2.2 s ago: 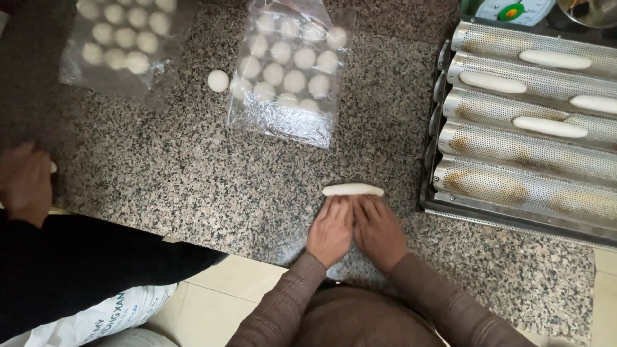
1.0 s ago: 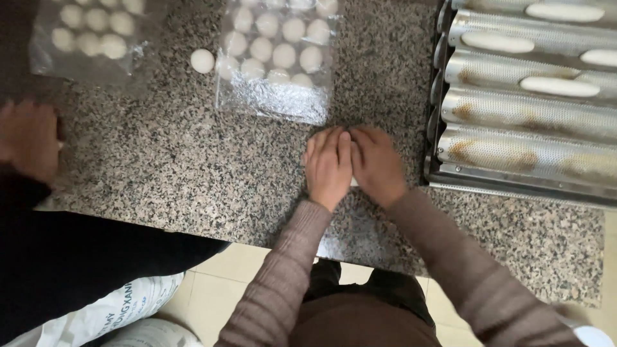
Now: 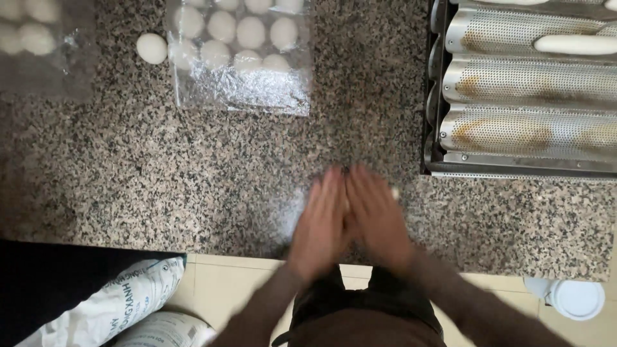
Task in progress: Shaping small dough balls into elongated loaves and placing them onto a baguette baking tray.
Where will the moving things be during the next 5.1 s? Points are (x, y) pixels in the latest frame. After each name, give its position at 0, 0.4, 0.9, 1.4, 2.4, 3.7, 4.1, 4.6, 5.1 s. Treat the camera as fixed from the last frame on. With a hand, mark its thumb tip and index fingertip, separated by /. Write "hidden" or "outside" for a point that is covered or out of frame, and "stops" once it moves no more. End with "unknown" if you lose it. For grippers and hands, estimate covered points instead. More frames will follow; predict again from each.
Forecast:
elongated white dough loaf: (353, 200) (355, 212) (358, 227) (358, 225) (359, 222) (356, 215) (362, 226) (574, 232) outside
left hand: (358, 217)/(343, 177) (351, 136)/(325, 101) (372, 280)/(358, 236) (361, 158)/(347, 117) (370, 268)/(355, 224) (364, 217)/(351, 175) (345, 229)/(350, 210) (516, 241)/(534, 210) outside
right hand: (345, 209)/(344, 179) (346, 134)/(364, 99) (356, 266)/(352, 237) (339, 153)/(347, 114) (351, 256)/(353, 223) (351, 215)/(365, 172) (367, 229)/(362, 208) (553, 239)/(531, 204) outside

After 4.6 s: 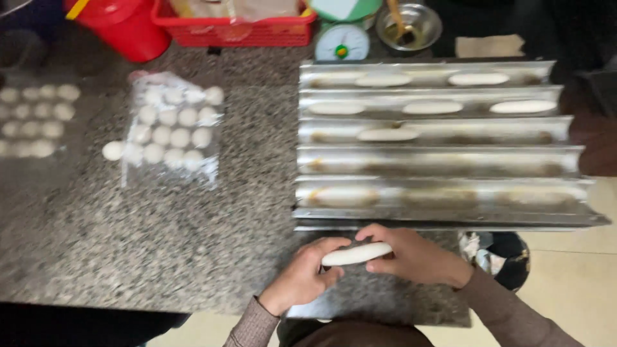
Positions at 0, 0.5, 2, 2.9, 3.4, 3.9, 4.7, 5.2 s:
elongated white dough loaf: (357, 254) (468, 173) (477, 134) stops
white dough piece: (113, 151) (113, 151) (113, 151) (113, 151) (121, 156) (161, 209) (198, 200) (212, 198)
left hand: (340, 271)/(350, 244) (457, 174)/(463, 163) (269, 205)/(260, 190) (104, 159)/(106, 156) (133, 156)/(120, 155) (149, 209)/(162, 188) (181, 189)/(202, 200) (203, 193)/(234, 198)
right hand: (369, 268)/(357, 242) (501, 175)/(494, 165) (417, 168)/(408, 146) (204, 262)/(205, 223) (206, 260)/(206, 222) (166, 216)/(170, 202) (205, 188)/(201, 205) (209, 181)/(221, 202)

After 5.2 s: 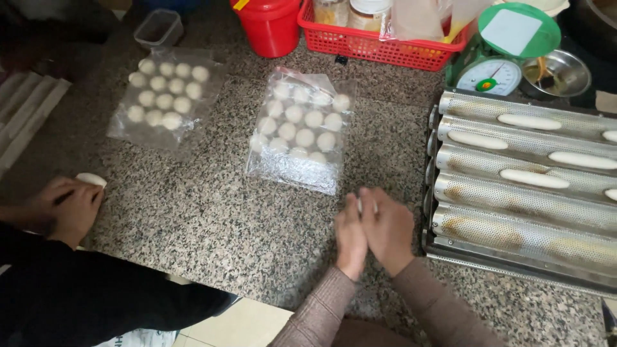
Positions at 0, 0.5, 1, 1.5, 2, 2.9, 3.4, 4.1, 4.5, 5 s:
white dough piece: (361, 206) (380, 227) (364, 214) (359, 219) (359, 211) (360, 218) (361, 221) stops
left hand: (356, 200)/(378, 210) (385, 198)/(381, 201) (369, 234)/(373, 212) (347, 246)/(355, 225) (359, 234)/(360, 215) (360, 241)/(361, 223) (361, 249)/(362, 227) (362, 249)/(360, 228) (362, 254)/(360, 233) (363, 255)/(362, 231)
right hand: (363, 188)/(361, 211) (386, 184)/(371, 213) (414, 198)/(414, 195) (364, 254)/(364, 232) (359, 232)/(360, 217) (363, 243)/(362, 224) (364, 253)/(362, 229) (366, 251)/(362, 231) (365, 257)/(363, 237) (367, 254)/(363, 232)

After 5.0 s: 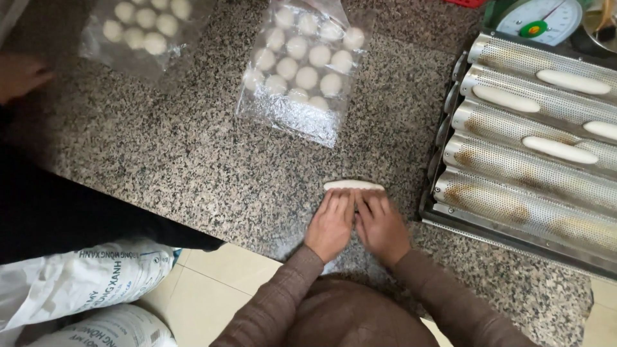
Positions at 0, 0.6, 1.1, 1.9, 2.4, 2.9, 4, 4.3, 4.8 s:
white dough piece: (354, 186) (353, 191) (356, 200) (351, 224) (348, 240) (351, 195) (353, 196) (354, 196) (352, 218)
left hand: (352, 216)/(354, 192) (353, 217)/(353, 197) (345, 216)/(347, 208) (359, 191)/(340, 158) (347, 283)/(343, 243) (373, 169)/(367, 137) (348, 240)/(351, 210) (374, 172)/(370, 146) (369, 175)/(363, 147)
right hand: (355, 216)/(355, 194) (358, 217)/(355, 197) (366, 210)/(369, 199) (344, 180)/(368, 160) (336, 272)/(341, 242) (357, 160)/(372, 134) (343, 240)/(353, 211) (360, 163)/(377, 140) (360, 174)/(380, 151)

